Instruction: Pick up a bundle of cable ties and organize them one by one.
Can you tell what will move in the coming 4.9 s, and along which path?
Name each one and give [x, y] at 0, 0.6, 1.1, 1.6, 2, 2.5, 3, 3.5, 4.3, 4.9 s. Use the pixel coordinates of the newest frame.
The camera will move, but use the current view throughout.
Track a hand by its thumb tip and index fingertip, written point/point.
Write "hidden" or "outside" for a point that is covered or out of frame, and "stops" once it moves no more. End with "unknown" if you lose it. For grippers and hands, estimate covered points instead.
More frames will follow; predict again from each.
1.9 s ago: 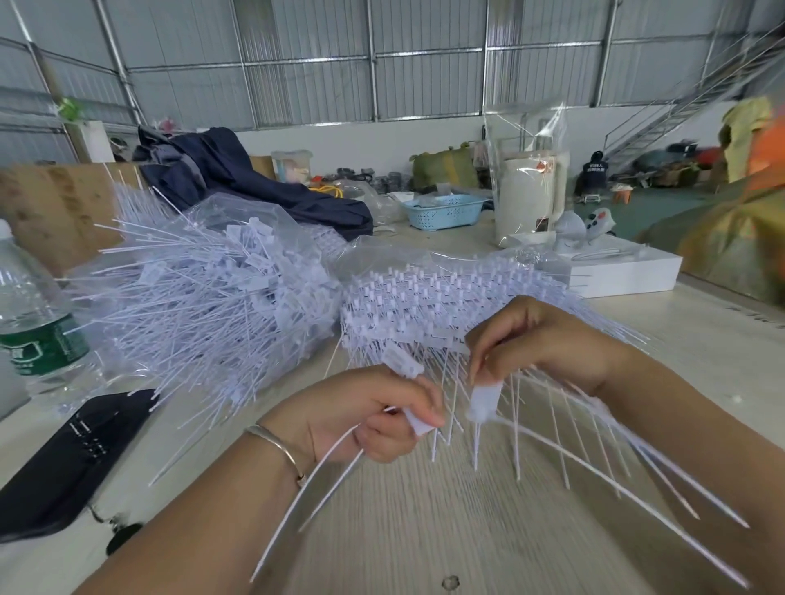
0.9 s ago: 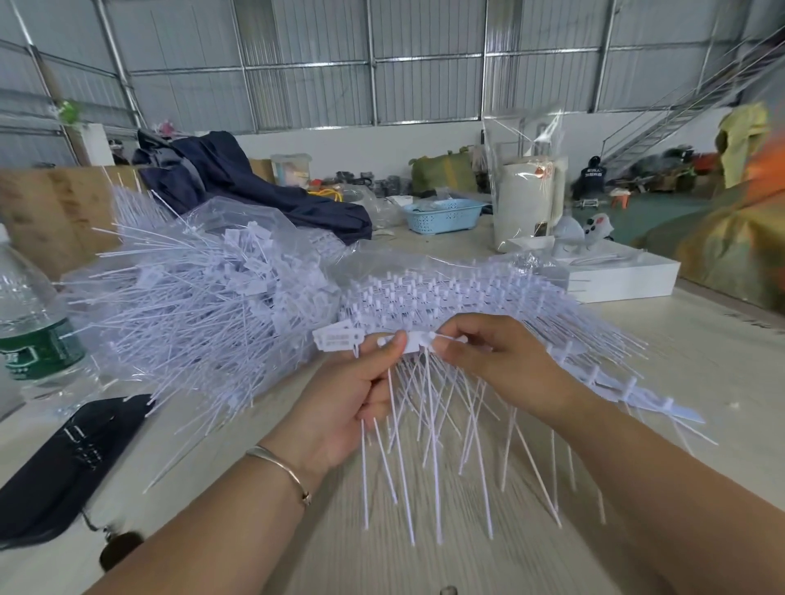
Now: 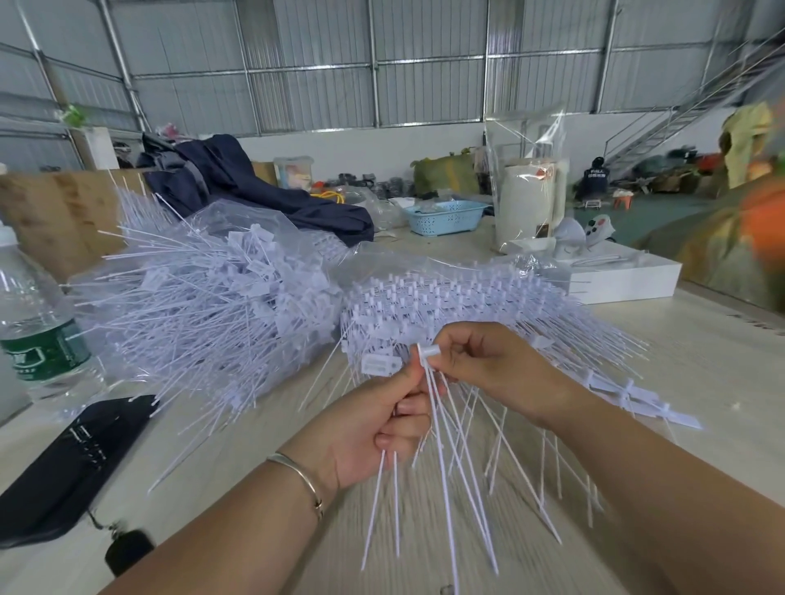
bunch of loose white cable ties: [388, 417] [367, 393] [357, 388] [370, 398] [364, 394] [364, 395] [373, 399] [394, 411] [363, 395] [373, 401]
strip of joined white cable ties: [540, 374] [533, 364] [515, 372] [536, 368] [518, 362] [510, 362] [533, 364] [511, 363] [504, 358] [516, 389]
left hand: [428, 344]/[430, 386] [407, 334]/[407, 366] [418, 360]/[408, 369] [425, 373]/[393, 378] [395, 328]/[382, 367] [428, 361]/[413, 367] [418, 353]/[389, 365] [419, 337]/[434, 370] [409, 338]/[394, 361] [433, 397]/[398, 391]
right hand: [425, 355]/[431, 369] [436, 340]/[435, 342] [445, 350]/[445, 337] [468, 339]/[463, 331] [449, 350]/[444, 351] [445, 344]/[440, 347] [446, 341]/[446, 353] [419, 333]/[420, 352] [437, 329]/[442, 328] [449, 370]/[459, 375]

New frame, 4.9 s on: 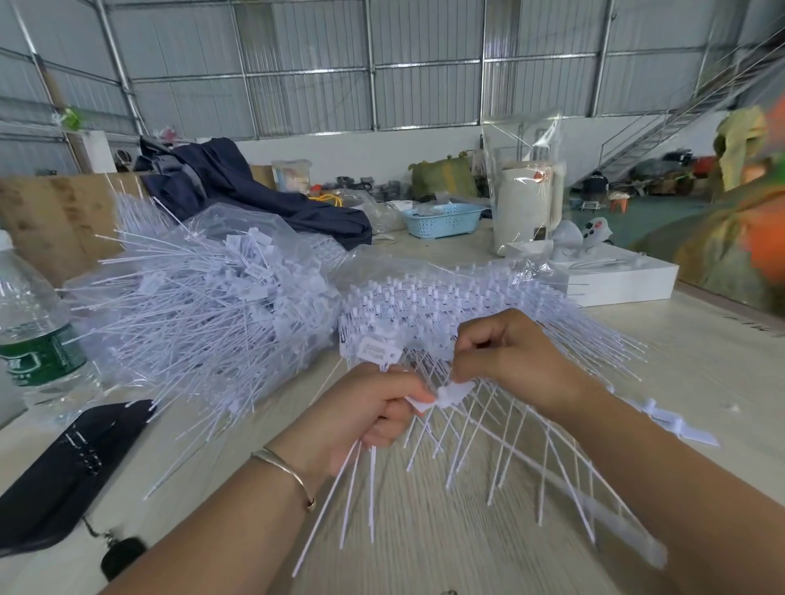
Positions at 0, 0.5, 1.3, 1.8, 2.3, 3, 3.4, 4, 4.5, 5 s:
bunch of loose white cable ties: [372, 405] [377, 403] [367, 399] [397, 415] [367, 401] [367, 403] [366, 404] [361, 406] [382, 408] [371, 403]
strip of joined white cable ties: [515, 393] [498, 365] [492, 367] [491, 372] [493, 365] [505, 388] [504, 362] [486, 383] [474, 373] [475, 366]
left hand: [432, 401]/[397, 395] [431, 364]/[402, 381] [412, 340]/[389, 360] [427, 339]/[433, 389] [410, 338]/[410, 363] [428, 392]/[395, 396] [426, 374]/[393, 381] [423, 374]/[406, 375] [438, 363]/[426, 371] [421, 348]/[406, 373]
right hand: [447, 373]/[458, 379] [457, 338]/[456, 342] [432, 347]/[445, 348] [421, 358]/[443, 366] [439, 344]/[443, 338] [454, 385]/[455, 377] [473, 345]/[463, 334] [449, 372]/[436, 352] [430, 359]/[434, 372] [450, 348]/[449, 343]

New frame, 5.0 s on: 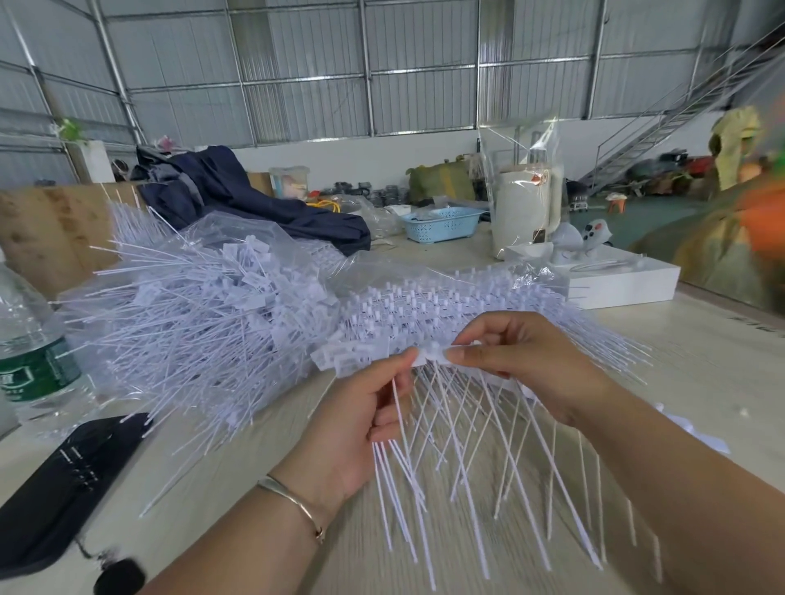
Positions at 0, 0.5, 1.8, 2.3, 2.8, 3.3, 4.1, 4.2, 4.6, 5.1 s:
bunch of loose white cable ties: [372, 415] [368, 408] [372, 413] [370, 413] [388, 430] [369, 413] [377, 422] [378, 426] [367, 416] [366, 411]
strip of joined white cable ties: [478, 374] [478, 378] [464, 383] [461, 380] [459, 383] [447, 372] [489, 399] [505, 402] [477, 352] [447, 376]
left hand: [423, 356]/[407, 382] [425, 368]/[430, 381] [422, 346]/[432, 373] [428, 371]/[406, 384] [446, 371]/[462, 399] [421, 360]/[404, 387] [440, 410]/[409, 414] [434, 421]/[400, 416] [415, 356]/[382, 385] [427, 371]/[412, 385]
right hand: [452, 357]/[451, 351] [452, 365]/[446, 357] [465, 387]/[440, 366] [449, 369]/[454, 379] [432, 375]/[437, 383] [436, 353]/[448, 351] [465, 403]/[453, 391] [479, 394]/[466, 393] [487, 353]/[474, 345] [457, 373]/[451, 363]

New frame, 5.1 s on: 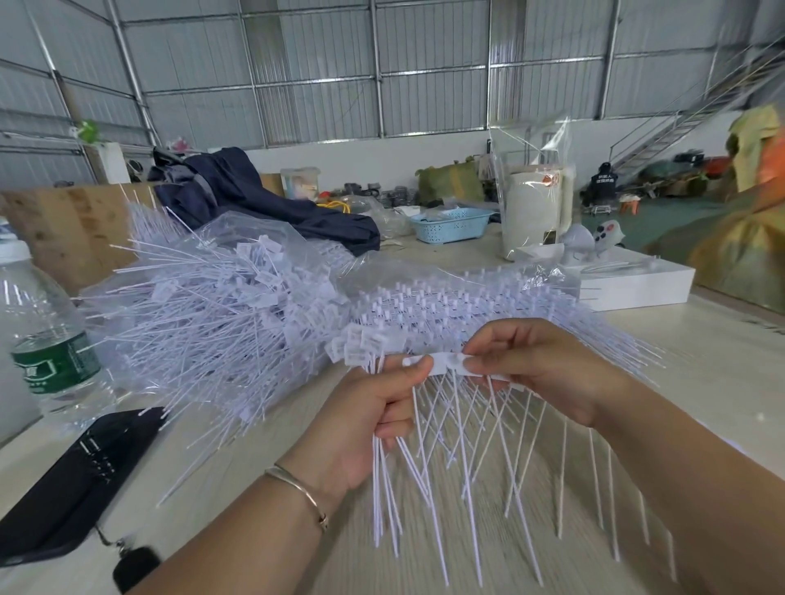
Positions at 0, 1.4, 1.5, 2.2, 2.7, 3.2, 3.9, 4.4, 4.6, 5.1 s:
bunch of loose white cable ties: [377, 407] [388, 420] [387, 416] [386, 415] [384, 415] [385, 411] [382, 410] [380, 411] [384, 419] [396, 418]
strip of joined white cable ties: [456, 374] [473, 381] [472, 378] [509, 371] [457, 386] [445, 379] [440, 365] [441, 382] [466, 407] [465, 351]
left hand: [437, 369]/[422, 382] [447, 371]/[451, 393] [448, 370]/[451, 390] [451, 395]/[409, 396] [450, 376]/[432, 386] [432, 366]/[426, 381] [434, 355]/[435, 386] [446, 375]/[427, 407] [455, 419]/[413, 420] [464, 398]/[459, 411]
right hand: [467, 372]/[460, 362] [463, 364]/[455, 366] [467, 362]/[457, 361] [522, 356]/[493, 363] [471, 382]/[461, 363] [469, 379]/[470, 372] [445, 365]/[435, 385] [452, 365]/[440, 364] [461, 391]/[448, 395] [469, 354]/[453, 337]

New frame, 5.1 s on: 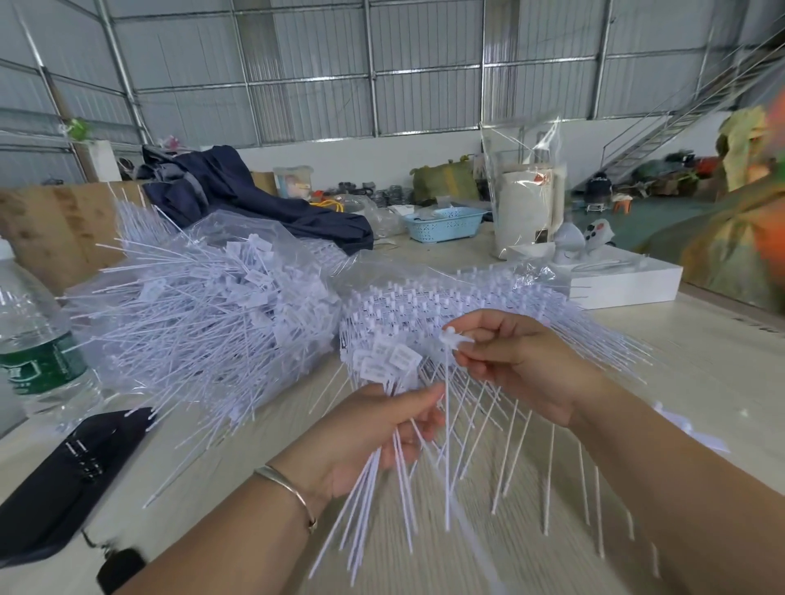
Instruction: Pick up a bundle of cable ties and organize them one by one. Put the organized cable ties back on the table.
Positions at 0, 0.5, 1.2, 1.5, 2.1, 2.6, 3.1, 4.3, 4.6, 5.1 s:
bunch of loose white cable ties: [384, 417] [375, 399] [387, 345] [299, 282] [200, 295] hidden hidden hidden hidden hidden
clear plastic bag of cable ties: [217, 314] [217, 314] [217, 314] [217, 314] [209, 308] [199, 295] [197, 288] [208, 305] stops
strip of joined white cable ties: hidden hidden hidden hidden hidden hidden hidden [473, 347] [486, 326] [474, 346]
left hand: [451, 396]/[447, 409] [409, 335]/[400, 366] [415, 345]/[430, 362] [307, 294]/[330, 312] [192, 303]/[202, 308] [252, 308]/[264, 305] [268, 289]/[270, 292] [365, 371]/[355, 351] [360, 373]/[356, 384] [378, 350]/[373, 327]
right hand: [458, 353]/[442, 335] [416, 350]/[419, 324] [417, 405]/[386, 400] [384, 364]/[381, 356] [264, 308]/[291, 316] [316, 258]/[311, 244] [318, 268]/[286, 265] [478, 347]/[465, 340] [489, 318]/[457, 309] [451, 334]/[458, 345]

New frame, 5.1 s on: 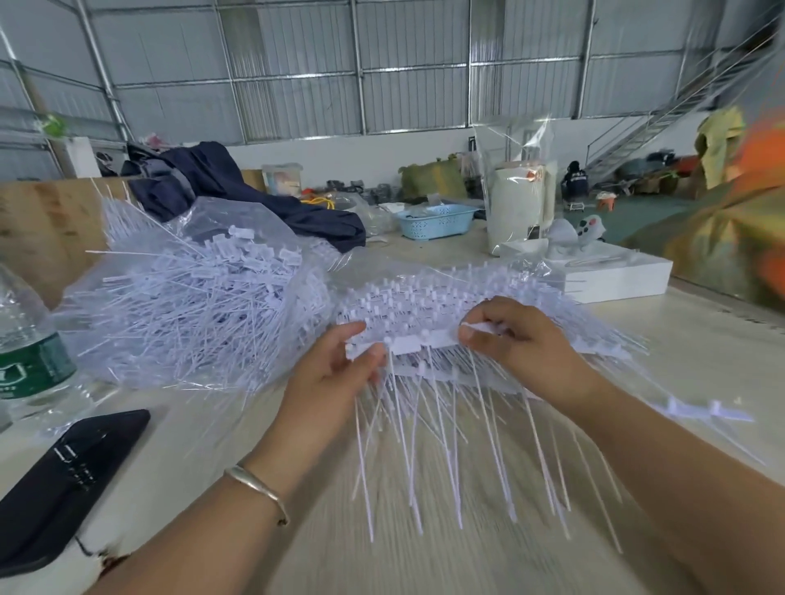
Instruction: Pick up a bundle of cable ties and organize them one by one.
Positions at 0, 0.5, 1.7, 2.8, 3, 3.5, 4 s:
strip of joined white cable ties: [478, 340] [490, 357] [495, 373] [516, 373] [511, 362] [500, 366] [501, 367]
left hand: [382, 345]/[375, 323] [394, 345]/[404, 339] [420, 378]/[429, 375] [401, 390]/[368, 387] [410, 379]/[367, 375] [415, 371]/[394, 382] [426, 376]/[397, 379]
right hand: [455, 328]/[462, 339] [429, 342]/[436, 358] [429, 372]/[430, 376] [457, 356]/[454, 362] [462, 351]/[441, 353] [439, 351]/[430, 353] [440, 368]/[445, 376]

